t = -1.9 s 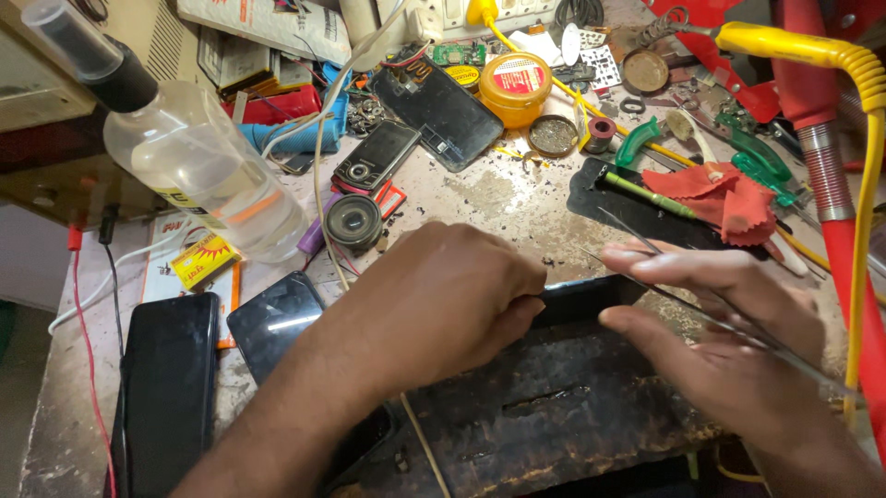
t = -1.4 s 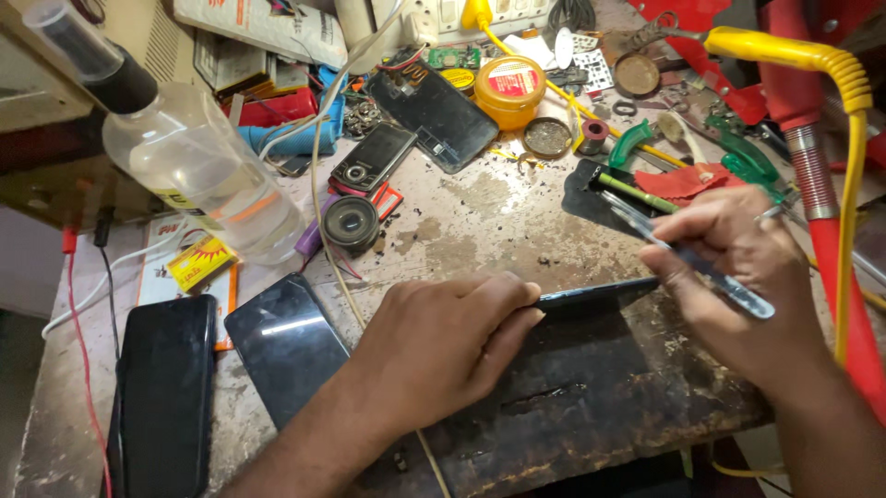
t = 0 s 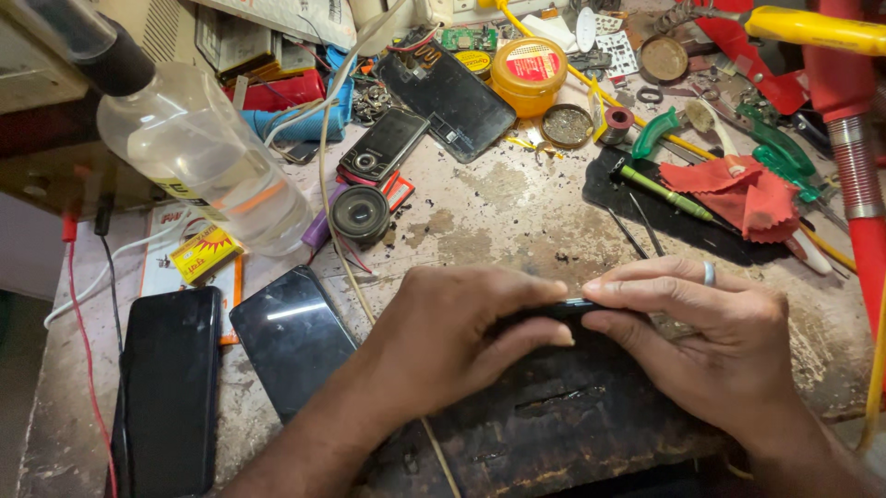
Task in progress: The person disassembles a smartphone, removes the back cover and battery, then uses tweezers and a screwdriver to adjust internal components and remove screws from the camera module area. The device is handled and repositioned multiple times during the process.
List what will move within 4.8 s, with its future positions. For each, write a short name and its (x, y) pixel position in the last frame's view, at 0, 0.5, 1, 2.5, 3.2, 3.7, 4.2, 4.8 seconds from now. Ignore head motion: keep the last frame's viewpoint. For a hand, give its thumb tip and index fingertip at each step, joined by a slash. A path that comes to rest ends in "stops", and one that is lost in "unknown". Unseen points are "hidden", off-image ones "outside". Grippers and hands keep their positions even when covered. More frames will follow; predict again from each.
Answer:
dark smartphone with back cover removed: (570, 307) (555, 301) (541, 292) (562, 291) (560, 310) stops
left hand: (564, 342)/(556, 295) (546, 331)/(539, 269) (492, 317)/(496, 295) (542, 314)/(555, 273) (544, 329)/(553, 294) stops
right hand: (594, 318)/(596, 287) (590, 307)/(592, 279) (592, 292)/(599, 264) (600, 311)/(621, 285) (597, 342)/(608, 324) (596, 339)/(609, 324) (593, 338)/(601, 317) (599, 337)/(595, 310)

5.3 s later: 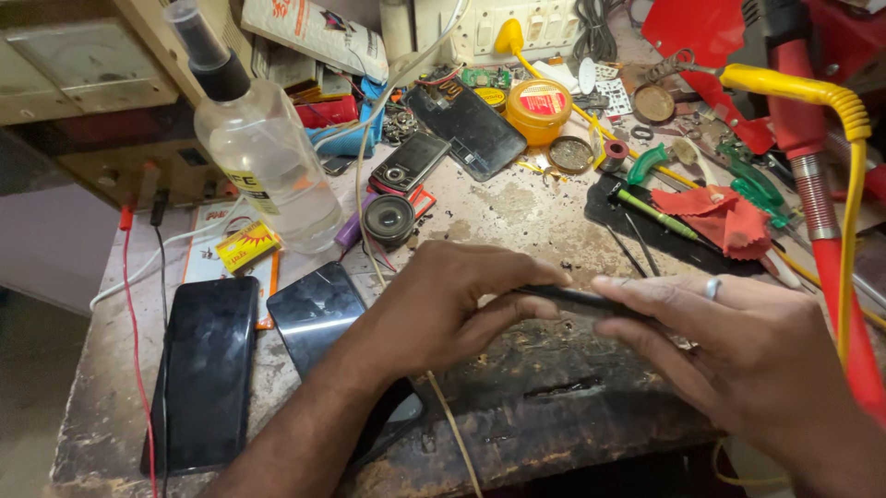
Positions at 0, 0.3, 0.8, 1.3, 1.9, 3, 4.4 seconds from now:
dark smartphone with back cover removed: (570, 299) (568, 291) (581, 277) (602, 281) (607, 285) (565, 278) (567, 269)
left hand: (550, 317)/(563, 279) (553, 317)/(579, 274) (550, 321)/(566, 239) (549, 290)/(572, 248) (568, 324)/(578, 238) (547, 310)/(550, 268) (535, 290)/(510, 185)
right hand: (614, 334)/(614, 281) (593, 306)/(597, 263) (637, 291)/(628, 249) (612, 305)/(617, 258) (651, 294)/(667, 265) (648, 281)/(650, 256) (595, 329)/(603, 317)

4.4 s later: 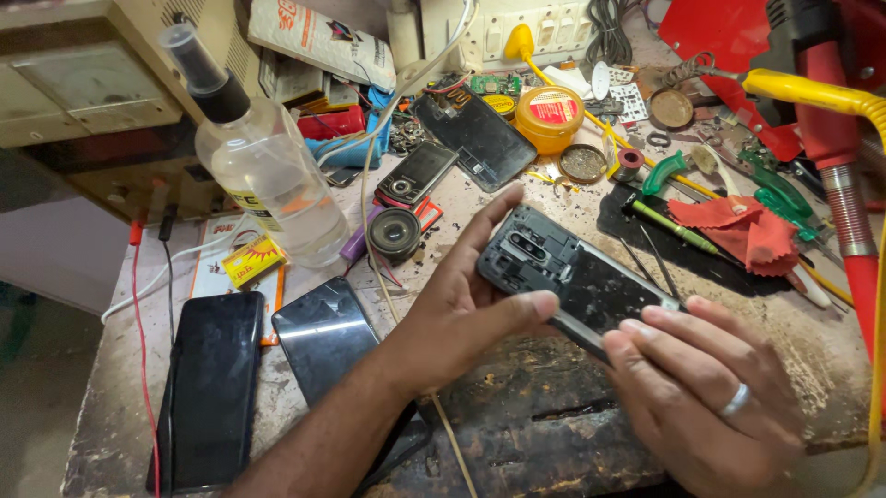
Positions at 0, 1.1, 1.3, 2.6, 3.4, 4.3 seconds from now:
dark smartphone with back cover removed: (579, 284) (547, 360) (550, 368) (567, 332) stops
green precision screwdriver: (674, 227) (674, 227) (674, 227) (672, 222) (620, 179) (606, 181)
left hand: (546, 304)/(521, 194) (477, 400)/(498, 277) (484, 399)/(496, 289) (520, 393)/(487, 296) (488, 268)/(512, 248) (520, 280)/(513, 255)
right hand: (609, 344)/(617, 334) (580, 429)/(592, 320) (623, 356)/(638, 311) (677, 221)/(684, 204) (608, 183)/(601, 177) (610, 181)/(599, 187)

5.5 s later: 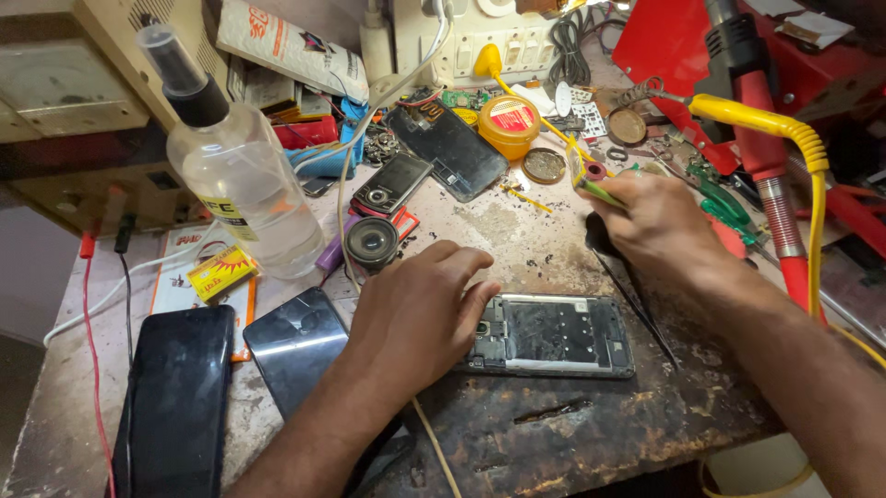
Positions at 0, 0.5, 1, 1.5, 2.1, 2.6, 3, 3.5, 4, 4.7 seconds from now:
dark smartphone with back cover removed: (537, 336) (536, 337) (528, 351) (528, 353) (526, 359) (495, 361) (493, 357) (493, 356) (492, 342) (493, 345)
metal tweezers: (640, 306) (640, 306) (640, 306) (615, 262) (696, 286) stops
green precision screwdriver: (604, 195) (552, 222) (593, 232) (662, 256) (653, 243) (580, 235) (565, 251) (563, 245) (605, 235) (595, 233)
left hand: (492, 288)/(486, 266) (541, 413)/(529, 301) (495, 409)/(502, 315) (496, 414)/(505, 315) (542, 428)/(560, 354) (495, 435)/(503, 352) (500, 429)/(503, 344) (500, 426)/(507, 338) (511, 403)/(519, 318) (534, 420)/(535, 326)
right hand: (595, 205)/(590, 198) (573, 230)/(538, 215) (575, 245)/(560, 232) (636, 265)/(648, 243) (638, 266)/(688, 199) (553, 272)/(600, 204) (546, 280)/(588, 222) (544, 276)/(587, 217) (577, 265)/(642, 181) (579, 256)/(627, 179)

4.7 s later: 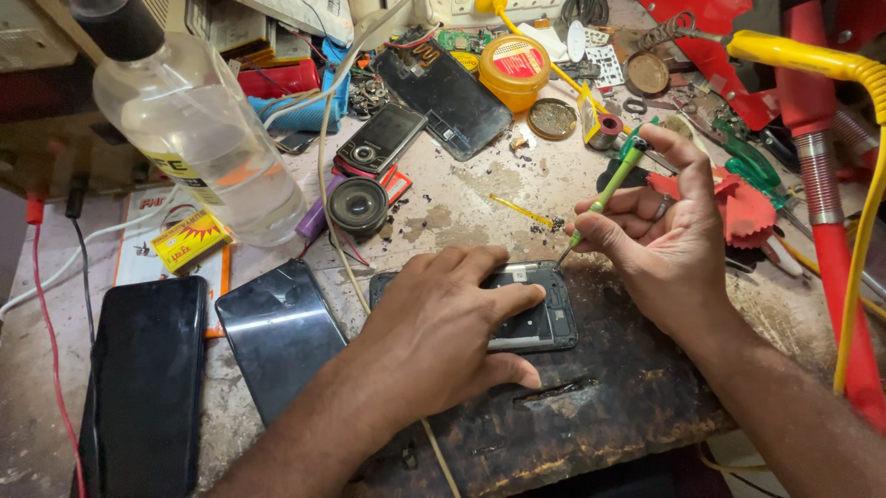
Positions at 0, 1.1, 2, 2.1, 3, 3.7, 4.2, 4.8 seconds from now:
green precision screwdriver: (604, 196) (614, 199) (593, 199) (590, 200) (564, 227) (566, 210) (552, 213) (579, 208)
left hand: (533, 392)/(536, 295) (523, 384)/(538, 296) (522, 382)/(537, 298) (523, 383)/(537, 299) (522, 382)/(539, 294) (520, 371)/(525, 270) (530, 368)/(520, 273) (535, 358)/(525, 277)
right hand: (586, 221)/(642, 136) (580, 236)/(656, 147) (565, 235)/(630, 150) (564, 235)/(628, 151) (568, 237)/(593, 188) (546, 236)/(594, 185) (538, 243)/(573, 182) (562, 236)/(611, 171)

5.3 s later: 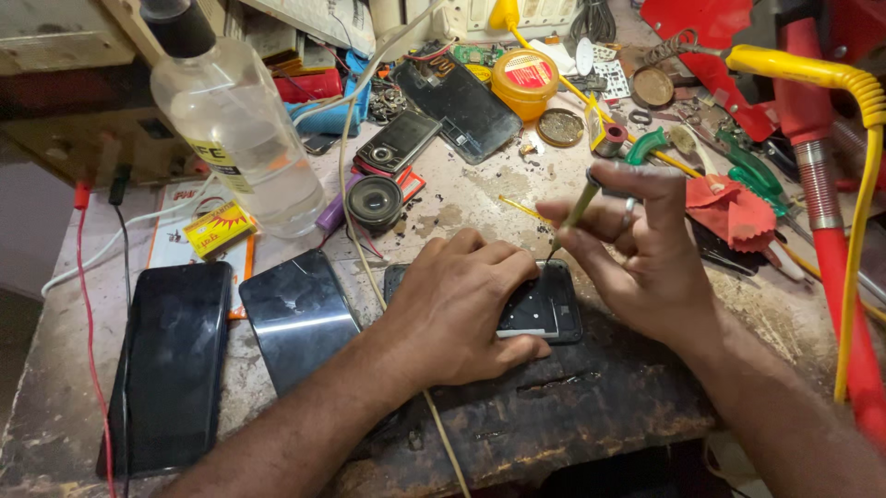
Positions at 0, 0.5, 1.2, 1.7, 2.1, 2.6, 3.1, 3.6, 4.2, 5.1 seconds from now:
dark smartphone with back cover removed: (498, 304) (498, 304) (499, 304) (501, 305) (496, 312) (497, 315) (497, 308) (482, 287) stops
green precision screwdriver: (577, 210) (579, 210) (579, 209) (617, 174) (624, 148) (610, 163) (605, 164) (595, 174) (575, 190) (570, 222)
left hand: (540, 356)/(525, 281) (538, 350)/(527, 275) (543, 352)/(529, 270) (540, 347)/(545, 253) (532, 349)/(530, 258) (535, 360)/(531, 268) (539, 357)/(525, 269) (527, 333)/(509, 247) stops
right hand: (557, 241)/(602, 184) (566, 234)/(611, 183) (556, 235)/(606, 174) (601, 185)/(672, 121) (596, 174)/(661, 102) (588, 187)/(648, 114) (583, 187)/(644, 113) (572, 205)/(629, 111) (557, 226)/(600, 127) (569, 245)/(600, 190)

